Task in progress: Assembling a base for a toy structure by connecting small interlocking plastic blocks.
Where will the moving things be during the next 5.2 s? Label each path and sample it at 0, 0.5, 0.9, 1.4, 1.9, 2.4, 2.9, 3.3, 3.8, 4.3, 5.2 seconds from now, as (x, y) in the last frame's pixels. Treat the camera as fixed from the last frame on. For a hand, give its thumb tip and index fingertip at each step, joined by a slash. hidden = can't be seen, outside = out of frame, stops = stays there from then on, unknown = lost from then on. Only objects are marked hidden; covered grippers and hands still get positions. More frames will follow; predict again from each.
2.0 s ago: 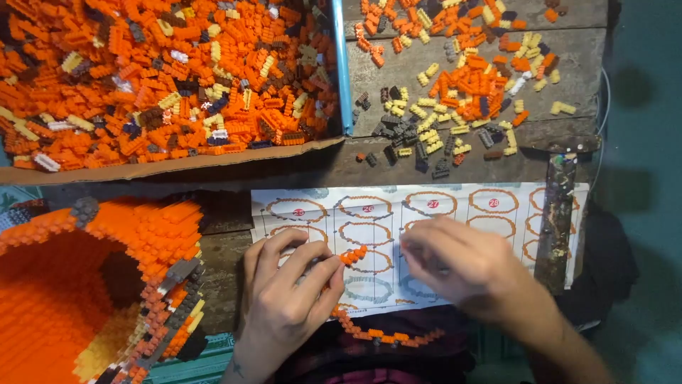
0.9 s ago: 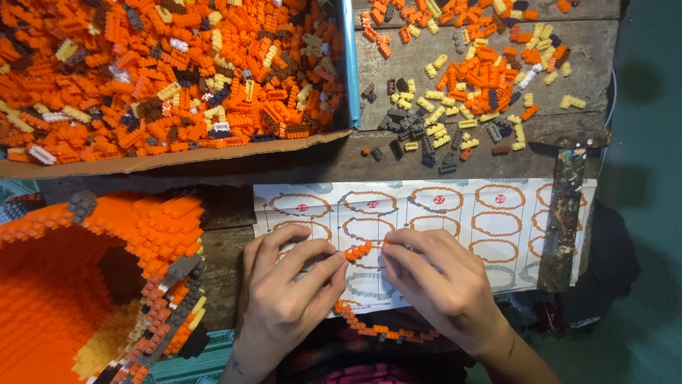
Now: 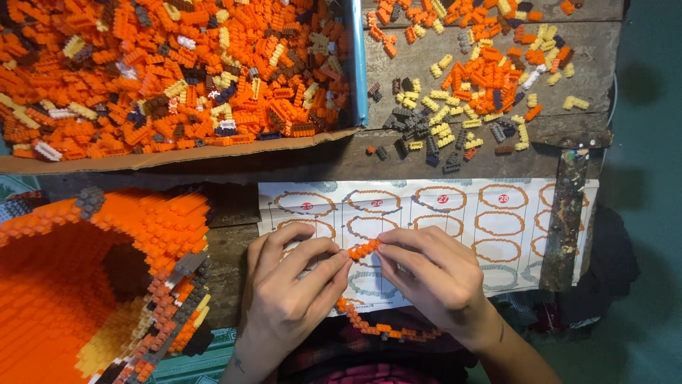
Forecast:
small orange block: hidden hidden hidden hidden hidden hidden hidden hidden hidden (412, 225) (382, 243)
right hand: (376, 252)/(382, 247) (380, 258)/(377, 249) (381, 263)/(378, 250) (388, 266)/(386, 245) (480, 107)/(484, 101) (568, 77)/(564, 58) (513, 120)/(508, 110) (529, 153)/(529, 138) (433, 248)/(433, 238) (422, 243)/(416, 231) (383, 250)/(386, 249)

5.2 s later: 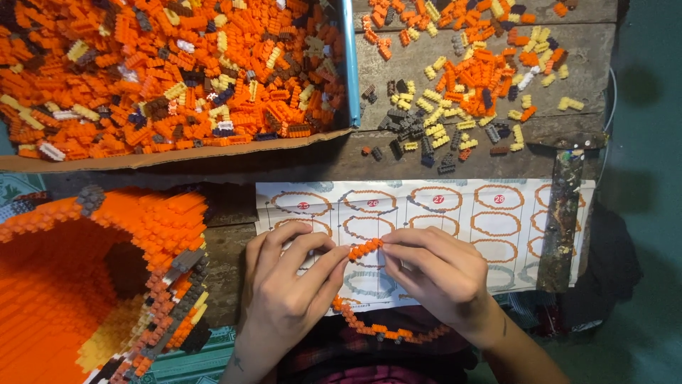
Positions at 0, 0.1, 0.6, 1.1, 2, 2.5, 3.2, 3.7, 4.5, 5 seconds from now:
small orange block: hidden hidden hidden hidden hidden (409, 228) (383, 239) (382, 238) (381, 238) (377, 239)
right hand: (380, 250)/(383, 248) (379, 252)/(383, 249) (382, 250)/(385, 250) (386, 262)/(381, 246) (444, 186)/(446, 181) (412, 244)/(411, 230) (388, 246)/(389, 237) (389, 246)/(388, 236) (389, 248)/(386, 239) (383, 248)/(379, 228)

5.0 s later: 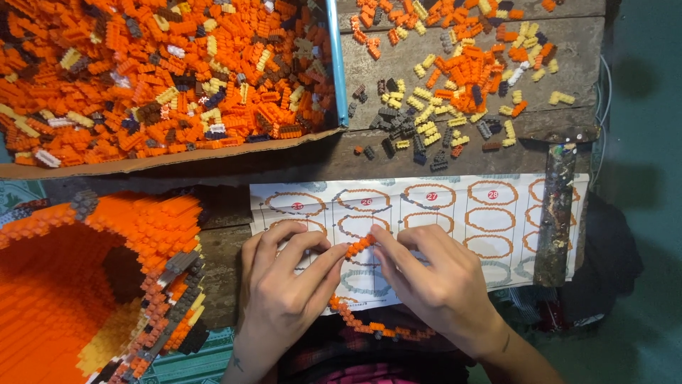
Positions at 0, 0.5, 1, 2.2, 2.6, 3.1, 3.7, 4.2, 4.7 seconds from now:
small orange block: hidden hidden hidden (417, 229) (395, 232) (389, 232) (388, 231) (392, 233) (394, 232)
right hand: (379, 247)/(374, 226) (406, 238)/(406, 223) (461, 71)/(472, 78) (422, 244)/(421, 231) (404, 243)/(403, 233) (393, 240)/(395, 232) (394, 246)/(391, 234) (400, 251)/(394, 239) (405, 249)/(396, 234)

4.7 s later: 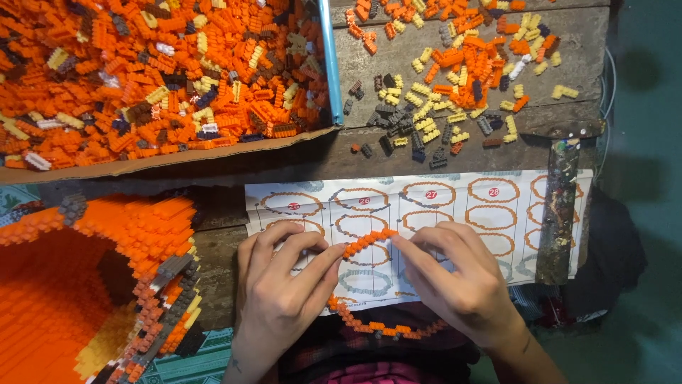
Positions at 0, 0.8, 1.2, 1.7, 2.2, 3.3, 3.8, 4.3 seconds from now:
curved orange block chain: (338, 307) (340, 310) (343, 304) (341, 305) (327, 316) (326, 315) (324, 318) (323, 320)
left hand: (338, 258)/(338, 247) (333, 265)/(347, 241) (335, 267)/(347, 242) (335, 258)/(351, 242) (324, 252)/(356, 239) (338, 255)/(348, 247) stops
right hand: (403, 250)/(394, 235) (474, 106)/(479, 86) (478, 105)/(485, 103) (461, 230)/(463, 210) (439, 244)/(424, 227) (402, 261)/(403, 247) (403, 259)/(403, 249) (401, 261)/(397, 250)

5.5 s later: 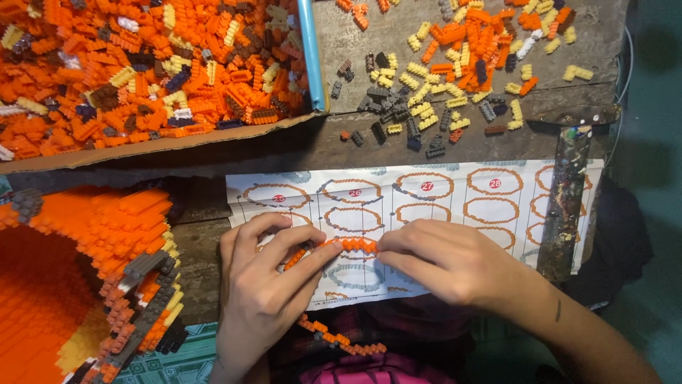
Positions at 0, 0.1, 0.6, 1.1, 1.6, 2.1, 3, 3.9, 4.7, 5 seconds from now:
curved orange block chain: (307, 322) (307, 323) (307, 324) (305, 323) (305, 324) (318, 328) (319, 320) (325, 318) (322, 321) (322, 323)
left hand: (328, 255)/(336, 246) (326, 255)/(337, 245) (327, 256)/(337, 248) (325, 255)/(336, 246) (325, 255)/(336, 246) (331, 256)/(329, 252) (329, 259)/(324, 244) (337, 250)/(339, 237) (340, 254)/(356, 227) (340, 252)/(356, 228)
right hand: (386, 265)/(384, 253) (394, 263)/(384, 252) (396, 260)/(393, 247) (391, 260)/(391, 249) (383, 261)/(389, 253) (381, 247)/(384, 243) (502, 78)/(502, 86) (416, 244)/(411, 229) (385, 244)/(386, 234) (384, 242)/(384, 235)

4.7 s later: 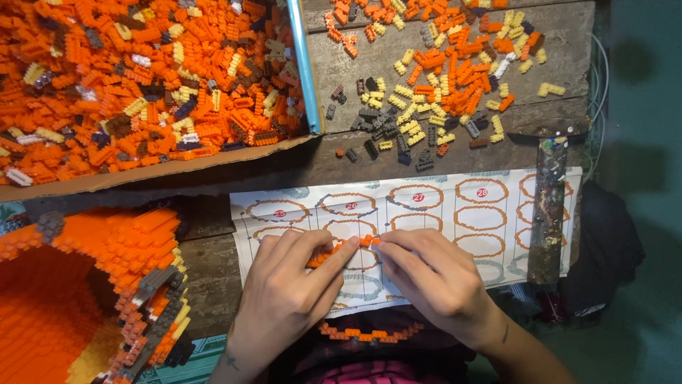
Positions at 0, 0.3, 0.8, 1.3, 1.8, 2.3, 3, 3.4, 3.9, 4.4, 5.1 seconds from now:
right hand: (382, 253)/(382, 244) (380, 251)/(381, 244) (378, 249)/(376, 247) (376, 253)/(378, 246) (376, 254)/(377, 250) (375, 261)/(376, 241) (439, 172)/(430, 165) (418, 289)/(404, 267) (394, 255)/(395, 245) (387, 253)/(390, 247) (384, 259)/(382, 247)

